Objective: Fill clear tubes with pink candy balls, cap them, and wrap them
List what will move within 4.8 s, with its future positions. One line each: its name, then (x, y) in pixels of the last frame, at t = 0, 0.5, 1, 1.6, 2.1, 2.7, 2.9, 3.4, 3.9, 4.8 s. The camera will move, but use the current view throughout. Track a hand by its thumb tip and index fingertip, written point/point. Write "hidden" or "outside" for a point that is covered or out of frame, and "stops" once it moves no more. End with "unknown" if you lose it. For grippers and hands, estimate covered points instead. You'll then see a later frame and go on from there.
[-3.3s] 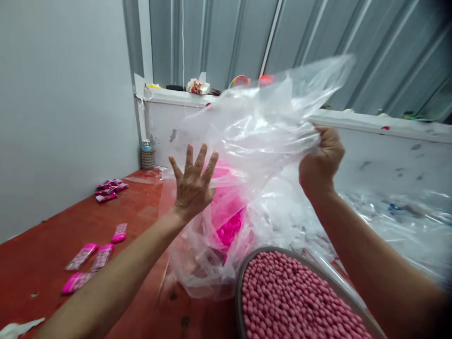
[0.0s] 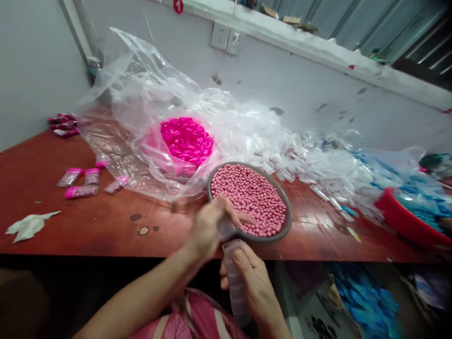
stack of clear tubes: (235, 273) (211, 284) (193, 285) (192, 273) (196, 307) (180, 297) (177, 289) (153, 241) (143, 232) (159, 289)
left hand: (218, 190)/(223, 206) (220, 250)/(219, 228) (179, 228)/(179, 209) (185, 249)/(185, 234) (173, 256)/(172, 230) (172, 309)/(190, 247) (178, 302)/(190, 245) (148, 239)/(149, 210) (143, 226)/(139, 205) (163, 305)/(164, 252)
right hand: (235, 250)/(225, 255) (215, 244)/(213, 238) (201, 251)/(195, 253) (198, 249)/(197, 252) (200, 300)/(204, 263) (184, 294)/(171, 329) (181, 287)/(172, 320) (180, 221)/(185, 212) (174, 239)/(175, 242) (181, 290)/(182, 280)

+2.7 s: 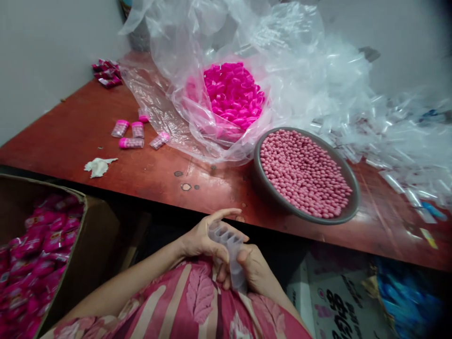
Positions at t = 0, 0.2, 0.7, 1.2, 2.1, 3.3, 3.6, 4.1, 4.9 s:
stack of clear tubes: (232, 252) (228, 244) (202, 198) (193, 189) (207, 239) (297, 212) (331, 170) hidden hidden
left hand: (227, 261)/(237, 211) (233, 256)/(238, 209) (200, 196)/(195, 168) (194, 183)/(185, 162) (214, 253)/(208, 210) (291, 203)/(298, 161) (318, 150)/(298, 138) (346, 141)/(326, 154) (312, 168)/(305, 168)
right hand: (239, 252)/(223, 274) (234, 245)/(221, 266) (227, 185)/(229, 177) (220, 200)/(218, 203) (228, 245)/(226, 237) (296, 244)/(277, 188) (324, 179)/(328, 161) (299, 169)/(290, 156) (314, 167)/(320, 145)

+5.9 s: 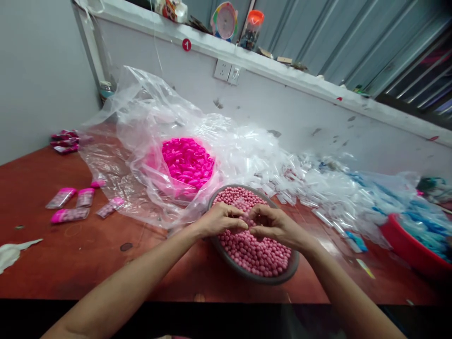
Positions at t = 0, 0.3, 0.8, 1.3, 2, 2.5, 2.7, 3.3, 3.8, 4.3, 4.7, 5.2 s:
clear candy tube: (244, 217) (248, 211) (250, 209) (207, 218) (168, 227) (149, 219) (161, 222) (178, 267) (177, 266) (174, 301) (167, 300) (168, 317)
pink flip cap: hidden hidden hidden hidden hidden hidden (172, 209) (204, 250) (178, 256) (177, 277) (169, 282) (174, 313)
left hand: (249, 225)/(248, 228) (250, 216)/(250, 222) (250, 211)/(250, 214) (210, 219)/(211, 218) (162, 227)/(170, 219) (139, 219)/(148, 208) (144, 224)/(152, 212) (169, 283)/(181, 268) (171, 282)/(182, 268) (170, 300)/(184, 295) (159, 312)/(175, 300) outside
right hand: (252, 228)/(250, 221) (251, 219)/(254, 214) (260, 212)/(258, 207) (227, 187)/(223, 186) (174, 164)/(171, 166) (178, 170)/(177, 170) (177, 209)/(174, 207) (198, 278)/(191, 260) (186, 280)/(177, 264) (182, 307)/(175, 291) (173, 321)/(166, 306) outside/(142, 298)

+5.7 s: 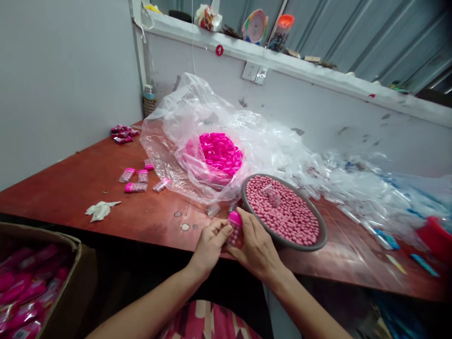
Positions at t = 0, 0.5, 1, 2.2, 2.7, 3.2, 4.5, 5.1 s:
clear candy tube: (234, 234) (181, 222) (144, 187) stops
pink flip cap: (234, 218) (181, 211) (144, 179) stops
clear candy tube: (272, 195) (272, 195) (272, 195) (272, 195) (272, 195) (270, 201) (247, 186) (231, 183)
clear candy tube: (214, 209) (214, 209) (214, 206) (289, 184) (317, 171) (303, 183) (283, 116) (283, 116)
left hand: (234, 224)/(238, 227) (181, 213)/(183, 213) (183, 193)/(182, 187) (234, 202)/(233, 204) (289, 176)/(283, 177) (295, 181)/(294, 181) (257, 154)/(256, 160) (240, 147)/(239, 155)
right hand: (228, 239)/(237, 208) (205, 231)/(209, 208) (211, 210)/(217, 209) (286, 197)/(283, 195) (305, 185)/(299, 185) (293, 196)/(288, 195) (256, 156)/(252, 158) (240, 159)/(239, 161)

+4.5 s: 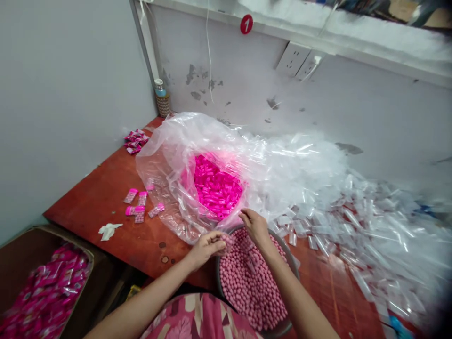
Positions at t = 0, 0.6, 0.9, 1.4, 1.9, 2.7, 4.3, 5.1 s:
clear candy tube: (226, 242) (210, 235) (217, 216) (247, 239) (246, 245) (241, 244) hidden (157, 216)
pink flip cap: hidden (235, 203) (232, 212) (255, 227) (262, 236) (248, 242) hidden (164, 211)
clear candy tube: hidden hidden hidden hidden hidden hidden (256, 262) (265, 274)
left hand: (225, 244)/(229, 239) (210, 230)/(213, 228) (214, 217)/(216, 208) (250, 248)/(255, 238) (249, 256)/(254, 249) (250, 252)/(255, 245) unknown
right hand: (244, 215)/(241, 212) (231, 207)/(230, 206) (234, 216)/(234, 213) (262, 233)/(259, 231) (270, 249)/(266, 234) (260, 258)/(252, 243) (259, 264)/(257, 255) (270, 287)/(267, 267)

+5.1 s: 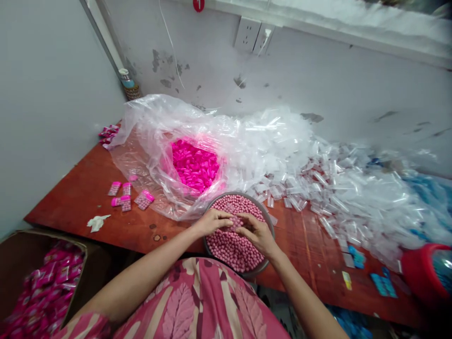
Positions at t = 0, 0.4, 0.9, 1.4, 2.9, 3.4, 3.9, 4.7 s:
clear candy tube: (235, 222) (231, 218) (199, 200) (186, 193) (207, 206) (205, 207) (178, 202) (143, 196)
pink flip cap: hidden hidden hidden (203, 174) (219, 201) (212, 205) (184, 199) (148, 191)
left hand: (232, 223)/(238, 218) (230, 217)/(234, 213) (202, 205)/(207, 204) (191, 195)/(195, 195) (211, 206)/(216, 201) (214, 209)/(220, 203) unknown
right hand: (239, 229)/(237, 216) (239, 223)/(238, 222) (213, 183)/(212, 182) (204, 175)/(206, 175) (232, 203)/(228, 201) (217, 203)/(212, 202) (234, 226)/(233, 219) (233, 227)/(231, 213)

